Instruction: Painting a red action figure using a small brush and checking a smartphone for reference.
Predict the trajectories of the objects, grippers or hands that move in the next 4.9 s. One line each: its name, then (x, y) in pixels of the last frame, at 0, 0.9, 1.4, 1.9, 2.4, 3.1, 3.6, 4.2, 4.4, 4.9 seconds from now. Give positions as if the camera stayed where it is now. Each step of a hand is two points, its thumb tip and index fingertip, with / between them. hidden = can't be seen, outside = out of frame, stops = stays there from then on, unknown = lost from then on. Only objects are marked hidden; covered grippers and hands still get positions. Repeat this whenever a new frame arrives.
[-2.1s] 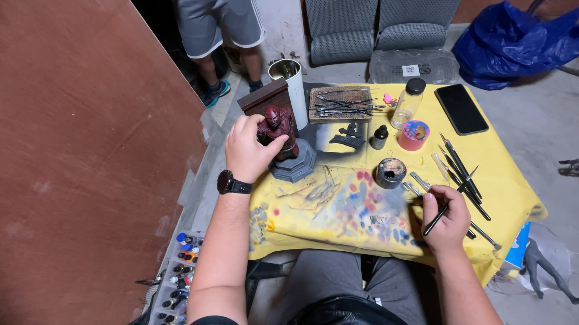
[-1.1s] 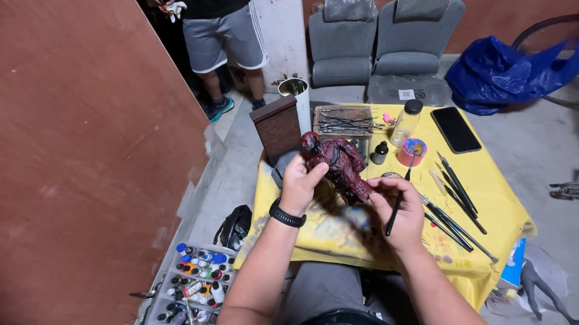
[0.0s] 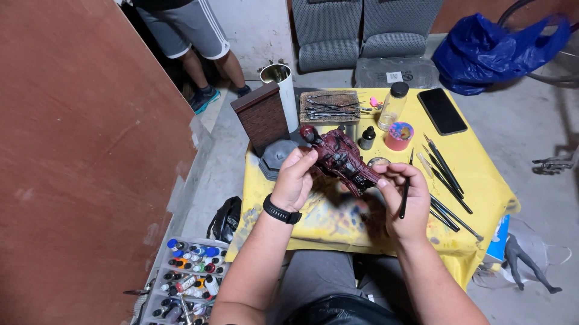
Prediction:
dark red action figure: (339, 159) (339, 173) (326, 133) (337, 120) (336, 119) (358, 150) (359, 157) (360, 163) stops
black fine-tipped paintbrush: (407, 184) (412, 171) (434, 172) (428, 173) (421, 174) (436, 200) (433, 207) (420, 214) (415, 217) (409, 217)
left hand: (311, 152)/(313, 150) (318, 174)/(323, 162) (312, 145)/(309, 131) (327, 132)/(322, 120) (323, 133)/(324, 124) (341, 163)/(345, 146) (343, 172)/(347, 153) (344, 178)/(347, 157) (347, 180)/(348, 157) (348, 179)/(346, 158)
right hand: (376, 179)/(391, 164) (385, 169)/(396, 153) (420, 163)/(417, 155) (413, 166)/(407, 169) (406, 169)/(402, 171) (404, 195)/(407, 190) (401, 196)/(403, 194) (389, 194)/(389, 193) (385, 194)/(386, 194) (380, 193)/(382, 192)

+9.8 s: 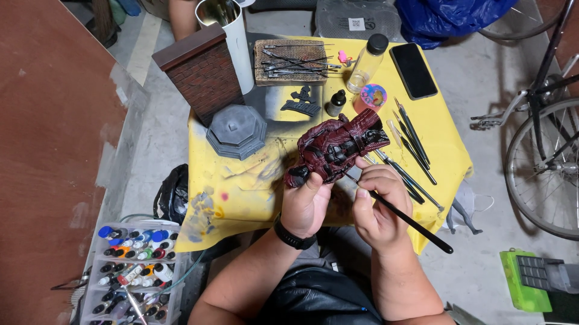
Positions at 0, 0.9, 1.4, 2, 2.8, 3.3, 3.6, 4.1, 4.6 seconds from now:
dark red action figure: (337, 147) (336, 145) (336, 145) (336, 146) (332, 140) (330, 141) stops
black fine-tipped paintbrush: (399, 213) (394, 211) (394, 209) (407, 206) (400, 196) (392, 198) (391, 199) (393, 197) (408, 193)
left hand: (323, 168)/(321, 143) (321, 166)/(317, 141) (321, 166)/(317, 142) (323, 166)/(318, 138) (321, 162)/(316, 146) (321, 159)/(314, 147) (320, 161)/(314, 150) (320, 159)/(314, 146) (317, 160)/(308, 145)
right hand: (360, 186)/(361, 185) (354, 187)/(355, 185) (357, 184)/(358, 183) (368, 184)/(367, 184) (360, 184)/(360, 184) (352, 183)/(353, 182) (349, 184)/(351, 183) (352, 181)/(352, 183) (375, 187)/(373, 184)

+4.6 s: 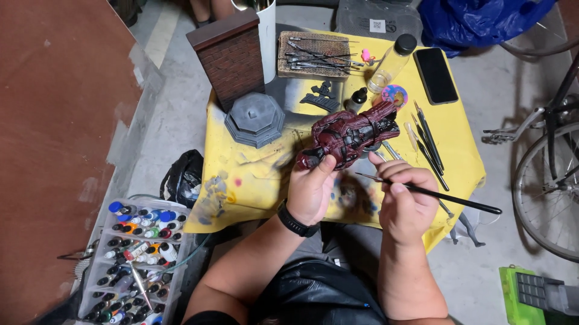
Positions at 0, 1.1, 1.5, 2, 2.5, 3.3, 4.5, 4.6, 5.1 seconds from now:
dark red action figure: (349, 135) (336, 151) (341, 148) (352, 147) (360, 150) (343, 143) (304, 137) stops
black fine-tipped paintbrush: (428, 192) (397, 181) (392, 187) (388, 191) (394, 195) (383, 192) (431, 182) stops
left hand: (338, 153)/(330, 137) (315, 143)/(322, 132) (316, 137)/(325, 130) (322, 147)/(330, 137) (348, 180)/(339, 127) (352, 186)/(338, 158) (295, 156)/(301, 145) (295, 156)/(299, 146) (305, 161)/(289, 143)
right hand: (395, 183)/(393, 180) (353, 183)/(387, 162) (353, 183)/(388, 168) (349, 183)/(389, 173) (360, 185)/(399, 177) (342, 183)/(389, 173) (405, 169)/(427, 163) stops

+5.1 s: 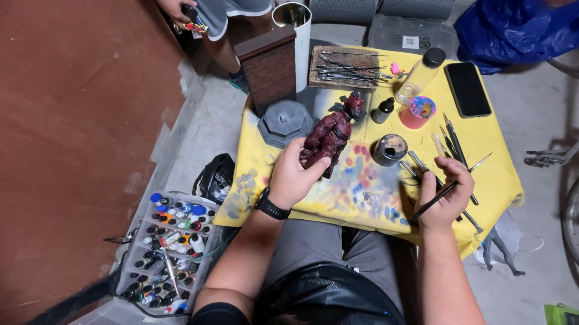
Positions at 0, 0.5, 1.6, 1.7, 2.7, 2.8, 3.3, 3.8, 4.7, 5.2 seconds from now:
dark red action figure: (329, 137) (329, 141) (336, 149) (336, 148) (330, 154) (333, 153) (334, 151) (339, 157) (343, 165) (340, 154)
left hand: (327, 160)/(314, 143) (326, 165)/(308, 140) (330, 174)/(318, 142) (330, 173)/(319, 142) (319, 174)/(329, 149) (323, 173)/(329, 153) (326, 173)/(329, 156) (329, 177)/(337, 159) (333, 186)/(334, 156) (335, 175)/(332, 147)

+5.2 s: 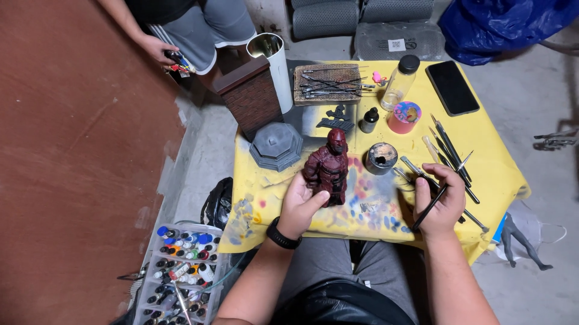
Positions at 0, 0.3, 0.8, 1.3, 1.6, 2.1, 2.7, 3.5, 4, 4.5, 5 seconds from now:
dark red action figure: (329, 170) (327, 169) (328, 170) (328, 170) (328, 171) (314, 165) (310, 164) (309, 166) (308, 165) (311, 165) (301, 155)
black fine-tipped paintbrush: (441, 191) (442, 192) (441, 191) (439, 191) (440, 190) (440, 191) (441, 190) (440, 191) (439, 190) (439, 190) (400, 204)
left hand: (327, 192)/(320, 164) (326, 191)/(319, 164) (329, 191)/(320, 163) (327, 191)/(319, 161) (328, 191)/(319, 162) (313, 186)/(308, 159) (309, 183)/(305, 157) (301, 185)/(308, 165) (299, 185)/(306, 165) (305, 188)/(309, 166) (308, 174)/(293, 146)
right hand: (420, 177)/(436, 170) (420, 177)/(436, 170) (421, 177)/(435, 170) (419, 176)/(433, 170) (419, 176)/(432, 169) (419, 177)/(432, 171) (421, 176)/(433, 170) (420, 176)/(432, 171) (419, 176)/(431, 172) (420, 177)/(430, 171) (379, 192)/(388, 183)

